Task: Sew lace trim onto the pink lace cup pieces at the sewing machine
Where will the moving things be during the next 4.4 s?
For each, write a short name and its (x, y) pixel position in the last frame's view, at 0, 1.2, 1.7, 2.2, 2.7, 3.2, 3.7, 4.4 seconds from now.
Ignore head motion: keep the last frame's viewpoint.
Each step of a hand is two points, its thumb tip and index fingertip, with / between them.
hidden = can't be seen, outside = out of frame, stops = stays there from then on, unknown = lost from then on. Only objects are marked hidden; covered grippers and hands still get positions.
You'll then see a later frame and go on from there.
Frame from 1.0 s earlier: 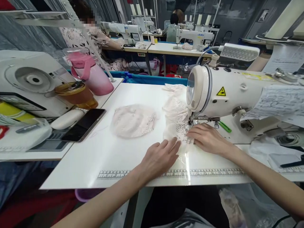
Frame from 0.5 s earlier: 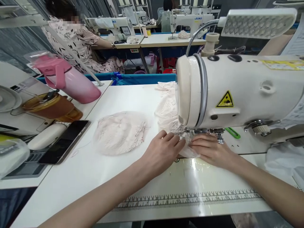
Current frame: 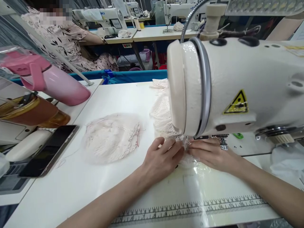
pink lace cup piece: (180, 144) (180, 143) (179, 142) (176, 140) (173, 136) stops
left hand: (178, 149)/(184, 149) (177, 153)/(188, 142) (181, 152)/(189, 139) (180, 155)/(189, 145) (170, 152)/(184, 143) (176, 155)/(184, 141) (182, 157)/(187, 142) (183, 153)/(188, 139)
right hand: (197, 150)/(188, 153) (202, 147)/(192, 150) (203, 146)/(194, 147) (199, 146)/(191, 146) (193, 150)/(185, 151) (194, 150)/(187, 150) (195, 147)/(192, 145) (200, 143)/(193, 141)

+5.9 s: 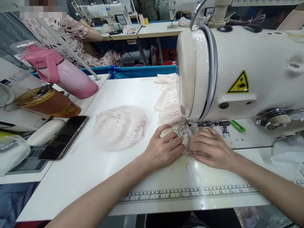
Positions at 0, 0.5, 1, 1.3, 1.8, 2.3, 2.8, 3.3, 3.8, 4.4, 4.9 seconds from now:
pink lace cup piece: (178, 130) (177, 132) (177, 131) (176, 129) (177, 131) (177, 130) (177, 129) (178, 128) (178, 127) (174, 125) (173, 123)
left hand: (184, 145)/(180, 149) (186, 148)/(184, 152) (183, 149)/(191, 133) (182, 147)/(191, 134) (184, 148)/(193, 134) (186, 147)/(193, 134) (186, 145)/(193, 132) (185, 145)/(192, 131) (183, 147)/(193, 131) (184, 144)/(188, 139) (182, 140)/(185, 138)
right hand: (192, 152)/(190, 151) (195, 153)/(193, 153) (193, 150)/(188, 154) (193, 149)/(190, 155) (194, 149)/(191, 154) (194, 149)/(190, 154) (194, 148)/(191, 152) (198, 142)/(195, 147) (200, 138)/(197, 139) (195, 141)/(190, 143) (195, 139)/(188, 140)

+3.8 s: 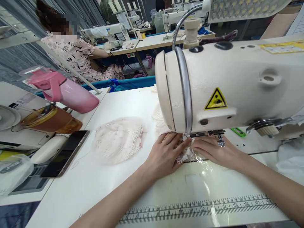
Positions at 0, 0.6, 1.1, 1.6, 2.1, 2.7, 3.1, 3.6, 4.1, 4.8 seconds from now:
pink lace cup piece: (175, 137) (170, 134) (169, 132) (168, 131) (169, 131) (168, 130) (167, 128) (167, 128) (166, 127) (174, 119)
left hand: (182, 157)/(190, 139) (182, 155)/(186, 149) (180, 150)/(183, 147) (183, 154)/(188, 142) (185, 153)/(189, 142) (185, 151)/(188, 139) (185, 150)/(186, 138) (184, 149)/(186, 138) (184, 150)/(185, 137) (177, 120)/(176, 121)
right hand: (198, 148)/(195, 149) (193, 151)/(189, 153) (193, 148)/(186, 149) (196, 142)/(190, 146) (196, 140)/(190, 139) (200, 140)/(190, 137) (193, 146)/(187, 139) (192, 146)/(186, 139) (196, 142)/(191, 135) unknown

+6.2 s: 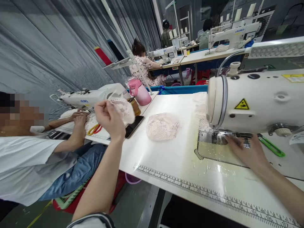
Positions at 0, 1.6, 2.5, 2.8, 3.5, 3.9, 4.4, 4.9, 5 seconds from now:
pink lace cup piece: (121, 111) (209, 157) (209, 156) (209, 156) (204, 146) (208, 146) stops
left hand: (112, 104)/(115, 103) (215, 156)/(217, 140) (215, 155)/(217, 139) (215, 154)/(217, 138) (202, 173)/(207, 171) (213, 158)/(212, 151) (207, 152)/(212, 155) (210, 153)/(214, 153) (210, 156)/(215, 153)

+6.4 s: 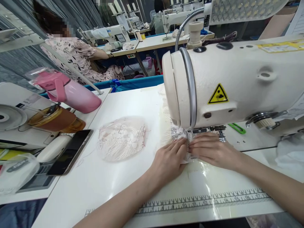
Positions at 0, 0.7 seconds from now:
left hand: (183, 155)/(187, 153) (180, 151)/(188, 140)
right hand: (196, 154)/(190, 155) (195, 147)/(190, 149)

